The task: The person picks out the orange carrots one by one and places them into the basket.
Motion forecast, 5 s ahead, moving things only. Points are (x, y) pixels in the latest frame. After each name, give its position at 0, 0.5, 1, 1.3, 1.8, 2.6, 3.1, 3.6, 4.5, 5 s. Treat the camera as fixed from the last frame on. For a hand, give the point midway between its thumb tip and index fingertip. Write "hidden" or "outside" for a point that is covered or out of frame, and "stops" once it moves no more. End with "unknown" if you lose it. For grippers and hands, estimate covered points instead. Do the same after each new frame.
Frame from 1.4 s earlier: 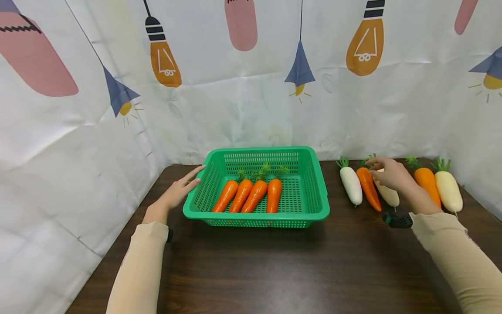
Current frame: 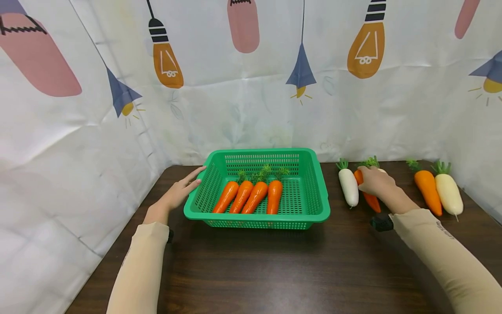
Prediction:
orange toy carrot: (368, 192) (367, 192) (372, 186) (374, 179) (368, 171) (340, 167) (322, 169) (305, 169) (285, 162) (281, 168)
right hand: (357, 178) (355, 178) (360, 172) (364, 165) (358, 154) (330, 150) (311, 150) (294, 152) (276, 147) (269, 152)

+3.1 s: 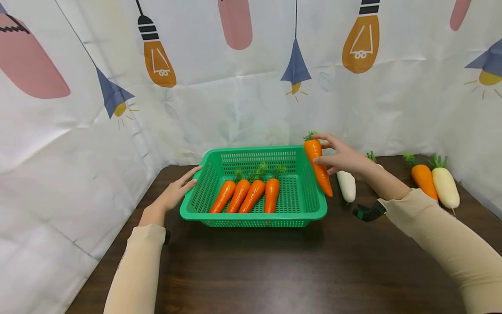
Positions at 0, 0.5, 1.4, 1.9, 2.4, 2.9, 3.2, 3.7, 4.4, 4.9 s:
orange toy carrot: (318, 167) (302, 167) (281, 161) (277, 166) (278, 170) (282, 175) (280, 184) (280, 189) (282, 190) (283, 192)
right hand: (307, 147) (290, 150) (272, 145) (265, 150) (264, 155) (268, 161) (269, 168) (270, 174) (272, 175) (273, 180)

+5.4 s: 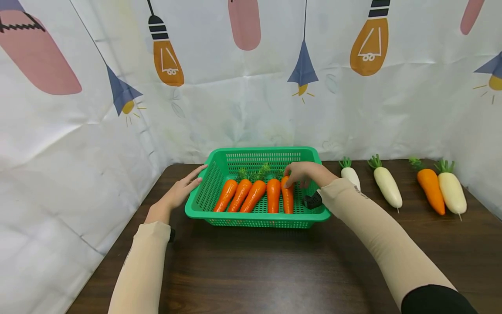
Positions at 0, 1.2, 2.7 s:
right hand: (277, 181) (283, 165) (384, 160)

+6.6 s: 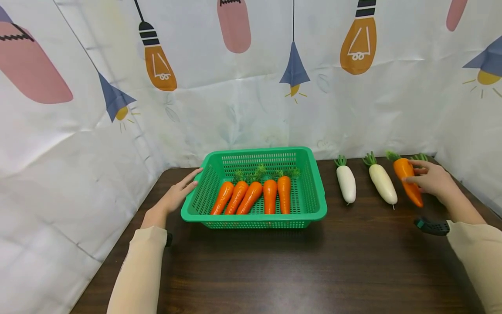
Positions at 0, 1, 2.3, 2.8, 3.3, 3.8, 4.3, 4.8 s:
plump orange toy carrot: (408, 180) (384, 168) (327, 166) (308, 164) (283, 162) (272, 165) (264, 173) (262, 175)
right hand: (405, 170) (380, 154) (324, 150) (303, 149) (276, 148) (264, 152) (253, 160) (251, 164)

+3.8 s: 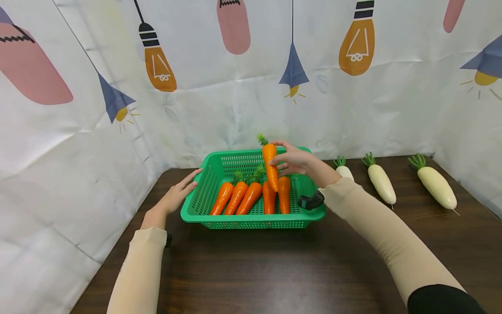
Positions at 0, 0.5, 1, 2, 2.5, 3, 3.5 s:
plump orange toy carrot: (271, 166) (263, 173) (262, 175) (261, 187) (261, 190) (262, 194) (262, 194)
right hand: (263, 153) (252, 161) (250, 164) (249, 176) (251, 178) (254, 183) (255, 184)

